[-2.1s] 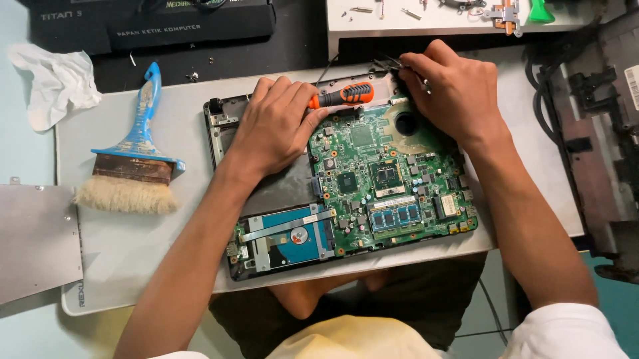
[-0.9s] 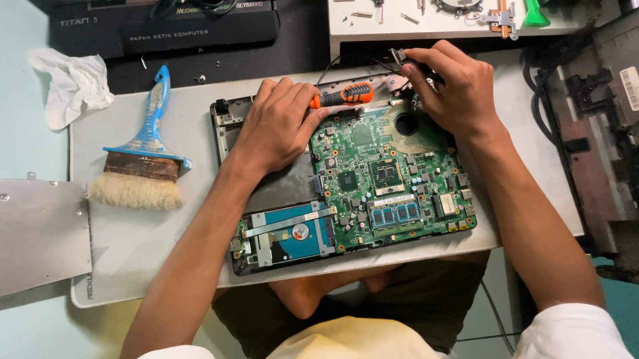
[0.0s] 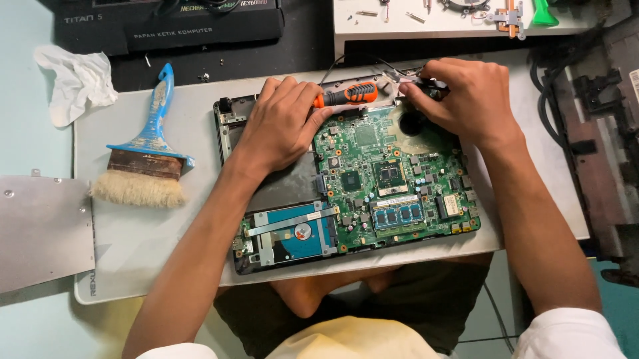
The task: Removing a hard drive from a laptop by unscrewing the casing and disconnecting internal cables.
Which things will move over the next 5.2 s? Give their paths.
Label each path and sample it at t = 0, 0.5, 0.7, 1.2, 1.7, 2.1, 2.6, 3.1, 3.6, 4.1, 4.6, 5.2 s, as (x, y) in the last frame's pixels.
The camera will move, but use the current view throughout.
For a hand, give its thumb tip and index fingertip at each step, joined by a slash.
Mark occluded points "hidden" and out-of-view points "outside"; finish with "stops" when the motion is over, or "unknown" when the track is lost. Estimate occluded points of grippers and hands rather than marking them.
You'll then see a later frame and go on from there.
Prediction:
orange and black screwdriver: (341, 97) (342, 97) (342, 98) (340, 97) (329, 78) (317, 64) (329, 74) (332, 68) (319, 75) (349, 102) (417, 78) (453, 48)
black curved tweezers: (419, 80) (435, 75) (436, 76) (425, 72) (416, 72) (432, 75) (461, 38) (465, 39) (467, 97) (461, 99) (452, 101) (452, 101)
left hand: (330, 108)/(317, 102) (330, 108)/(317, 103) (329, 108)/(316, 104) (328, 107)/(315, 103) (317, 92)/(307, 90) (307, 84)/(299, 82) (318, 90)/(309, 83) (322, 88)/(311, 83) (304, 91)/(292, 105) (332, 120)/(316, 115) (332, 113)/(326, 112) (325, 131)/(308, 123)
right hand: (407, 85)/(427, 83) (421, 80)/(420, 67) (422, 83)/(418, 64) (423, 82)/(415, 64) (409, 75)/(409, 63) (423, 80)/(418, 48) (465, 53)/(460, 44) (471, 48)/(469, 46) (449, 76)/(472, 77) (388, 110)/(373, 82) (436, 79)/(431, 64) (475, 45)/(473, 38)

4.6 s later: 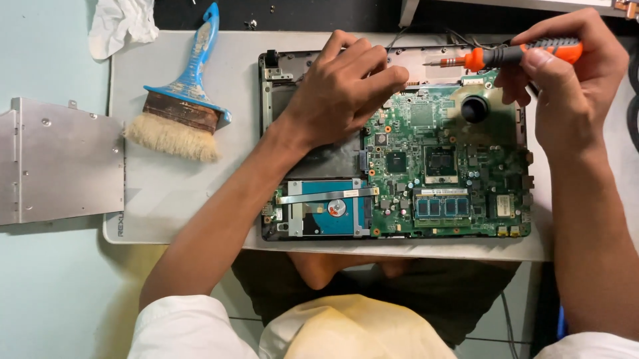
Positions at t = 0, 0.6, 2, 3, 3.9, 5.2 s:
orange and black screwdriver: (507, 56) (553, 28) (530, 54) (286, 205) hidden (254, 212)
left hand: (402, 82)/(397, 79) (386, 102)/(371, 90) (314, 28)/(297, 42) (280, 165)/(264, 159) (282, 170)/(269, 142) (279, 170)/(269, 148)
right hand: (531, 61)/(529, 42) (583, 27)/(582, 18) (587, 42)/(574, 27) (277, 205)/(278, 198) (260, 221)/(277, 207) (255, 238)/(246, 192)

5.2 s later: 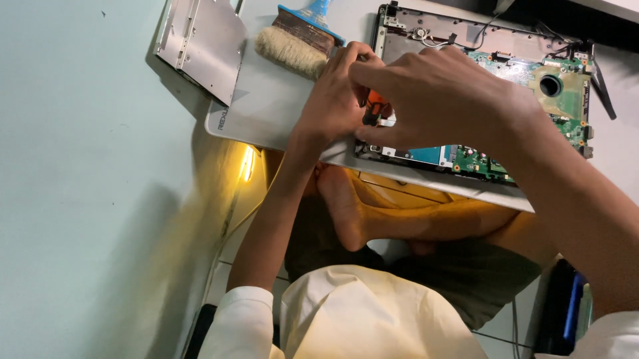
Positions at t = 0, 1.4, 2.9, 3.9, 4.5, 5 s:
orange and black screwdriver: (374, 106) (377, 105) (376, 106) (378, 109) (392, 110) (447, 52)
left hand: (374, 103)/(377, 78) (378, 108)/(379, 76) (375, 102)/(376, 74) (377, 101)/(374, 77) (382, 101)/(378, 73) (389, 86)/(382, 79)
right hand: (366, 130)/(374, 87) (370, 112)/(377, 94) (371, 125)/(369, 89) (384, 119)/(374, 99) (381, 114)/(385, 97) (439, 52)/(443, 35)

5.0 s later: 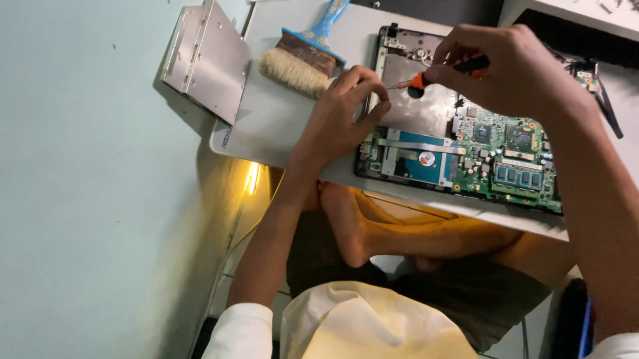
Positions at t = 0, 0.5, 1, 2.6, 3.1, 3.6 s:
orange and black screwdriver: (444, 73) (563, 27) (622, 46) outside hidden hidden
left hand: (388, 107)/(381, 100) (396, 112)/(395, 101) (397, 115)/(396, 110) (387, 140)/(388, 131) (368, 160)/(378, 129) (373, 160)/(376, 138)
right hand: (437, 74)/(440, 57) (562, 39)/(546, 15) (627, 47)/(622, 21) outside unknown

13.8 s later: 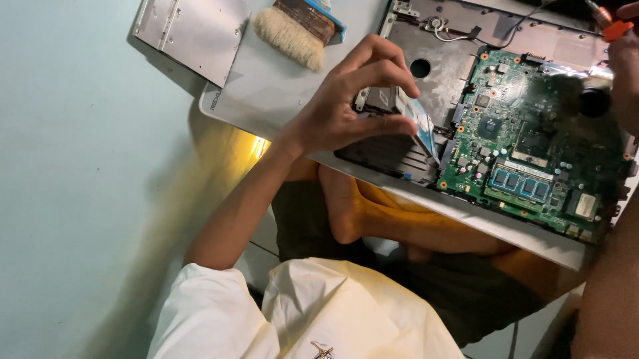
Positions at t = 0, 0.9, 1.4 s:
orange and black screwdriver: (619, 29) (414, 148) (406, 141)
hard drive in metal caddy: (418, 124) (423, 71) (434, 76)
left hand: (413, 137)/(413, 103) (428, 31)/(425, 38) (434, 30)/(430, 46)
right hand: (625, 39)/(622, 15) (401, 152)/(404, 136) (429, 130)/(413, 118)

